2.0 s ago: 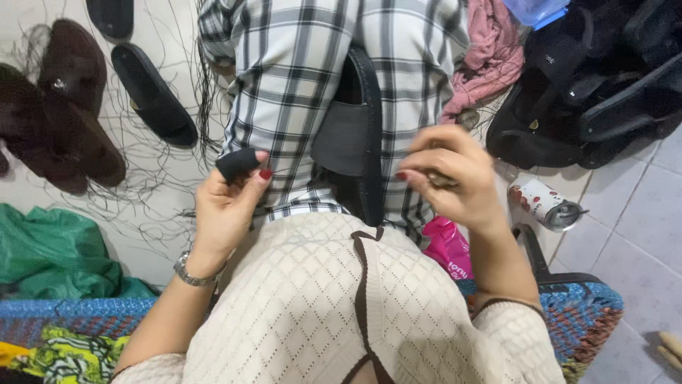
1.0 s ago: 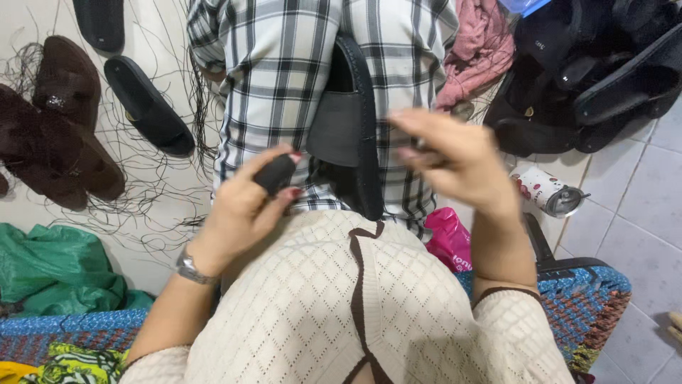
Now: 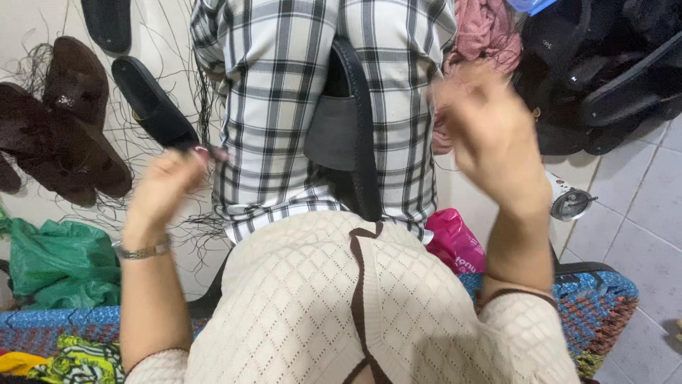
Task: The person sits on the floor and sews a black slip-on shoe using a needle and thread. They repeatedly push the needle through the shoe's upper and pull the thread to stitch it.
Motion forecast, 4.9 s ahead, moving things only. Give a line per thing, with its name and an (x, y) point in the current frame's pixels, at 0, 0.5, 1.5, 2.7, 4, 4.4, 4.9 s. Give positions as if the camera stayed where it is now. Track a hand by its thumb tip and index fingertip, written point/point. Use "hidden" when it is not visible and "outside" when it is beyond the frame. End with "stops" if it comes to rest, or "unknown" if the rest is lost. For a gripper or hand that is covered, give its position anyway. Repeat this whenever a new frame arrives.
wooden-handled sewing awl: (419, 145) (406, 146) (383, 149) (467, 155) hidden hidden hidden
black sewing thread: (266, 156) hidden hidden (295, 173) (262, 171) (399, 125) (399, 136)
left hand: (212, 157)/(205, 155) (357, 186)/(333, 92) (304, 168)/(270, 171) (277, 181)/(270, 162) (171, 193)/(155, 187) (290, 192)/(288, 159) (291, 185)/(292, 162)
right hand: (443, 113)/(433, 88) (418, 155)/(373, 132) (370, 144)/(381, 148) (463, 178)/(456, 156) unknown

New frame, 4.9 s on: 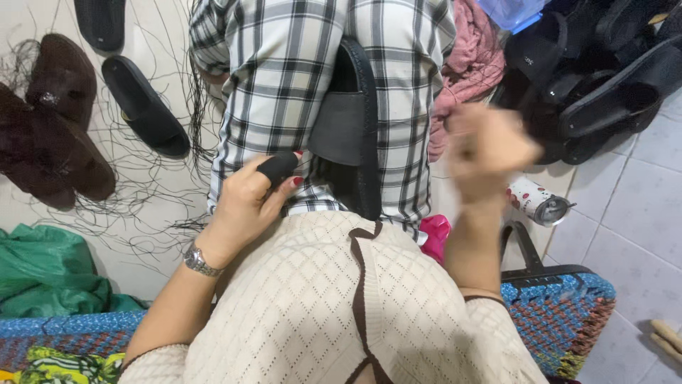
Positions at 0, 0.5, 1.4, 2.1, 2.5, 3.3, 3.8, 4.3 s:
wooden-handled sewing awl: hidden hidden (409, 135) (405, 138) (408, 135) (400, 132) (420, 157) (396, 134)
black sewing thread: (403, 134) (343, 192) hidden hidden hidden hidden (324, 196) hidden
left hand: (294, 181)/(296, 158) (323, 219)/(334, 219) (311, 170)/(262, 61) (377, 184)/(322, 129) (374, 180)/(323, 122) (360, 179)/(319, 103) (315, 205)/(319, 194) (338, 172)/(328, 176)
right hand: (484, 118)/(468, 114) (445, 177)/(451, 128) (407, 142)/(379, 123) (416, 146)/(384, 120) (406, 150)/(378, 120) (388, 145)/(383, 122) (333, 194)/(333, 189) (406, 123)/(396, 141)

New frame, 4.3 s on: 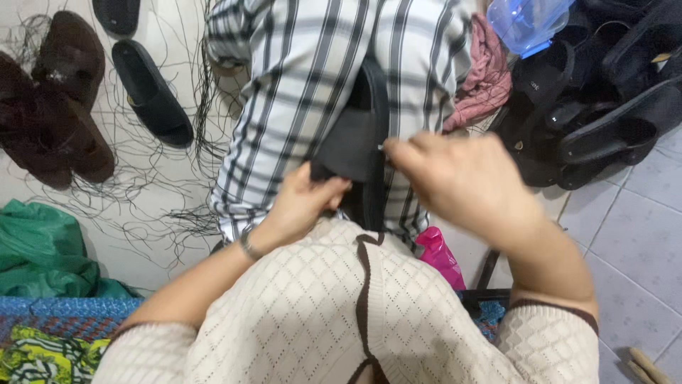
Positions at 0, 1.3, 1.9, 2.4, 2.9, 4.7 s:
wooden-handled sewing awl: (410, 157) (407, 162) (404, 157) (422, 169) (415, 154) hidden
black sewing thread: hidden (312, 202) (302, 205) (338, 209) hidden hidden
left hand: (346, 182)/(336, 185) (291, 225)/(294, 219) (270, 239)/(278, 240) (327, 212)/(329, 211) (334, 182)/(328, 191) (184, 171)/(171, 159)
right hand: (419, 145)/(408, 160) (408, 154)/(399, 156) (393, 151)/(402, 153) (355, 201)/(361, 197) (432, 157)/(400, 149) (658, 160)/(639, 165)

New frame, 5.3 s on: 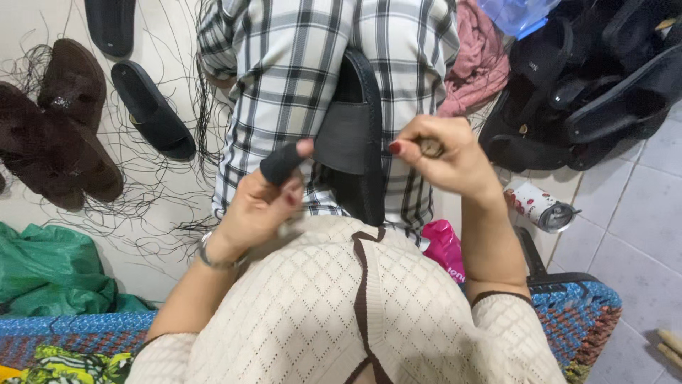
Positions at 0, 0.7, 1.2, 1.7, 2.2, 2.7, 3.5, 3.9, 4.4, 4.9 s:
wooden-handled sewing awl: (428, 147) (414, 141) (421, 138) (405, 137) (397, 136) (414, 149) (389, 142) (400, 146) (462, 148) (427, 174)
black sewing thread: hidden hidden hidden hidden hidden (344, 213) (327, 194) (309, 184) (285, 170) (295, 169)
left hand: (301, 195)/(307, 153) (194, 137)/(169, 150) (362, 193)/(345, 99) (380, 187)/(348, 96) (373, 194)/(339, 97) (319, 227)/(327, 218) (316, 195)/(317, 205) (335, 171)/(327, 171) (259, 184)/(251, 168) (277, 184)/(269, 167)
right hand: (392, 146)/(394, 151) (422, 147)/(394, 128) (417, 148)/(383, 129) (407, 152)/(384, 134) (380, 153)/(375, 130) (411, 196)/(407, 177) (377, 150)/(368, 141) (403, 136)/(391, 142) (426, 170)/(437, 145) (425, 171)/(426, 161)

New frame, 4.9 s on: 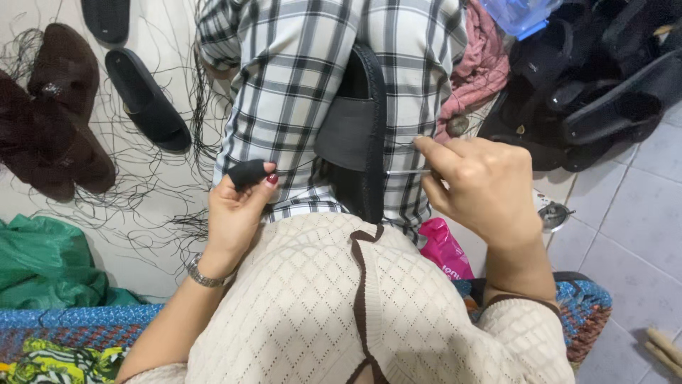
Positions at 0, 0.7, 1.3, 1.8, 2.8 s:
wooden-handled sewing awl: (432, 173) (420, 154) (399, 164) (615, 129) hidden
black sewing thread: (298, 165) (264, 165) (268, 165) (302, 165) (262, 155)
left hand: (278, 181)/(271, 163) (203, 174)/(193, 161) (207, 171)/(199, 158) (278, 181)/(272, 151) (167, 148)/(142, 159)
right hand: (429, 170)/(430, 160) (419, 142)/(414, 135) (412, 153)/(395, 131) (600, 116)/(612, 87) (473, 121)/(454, 108)

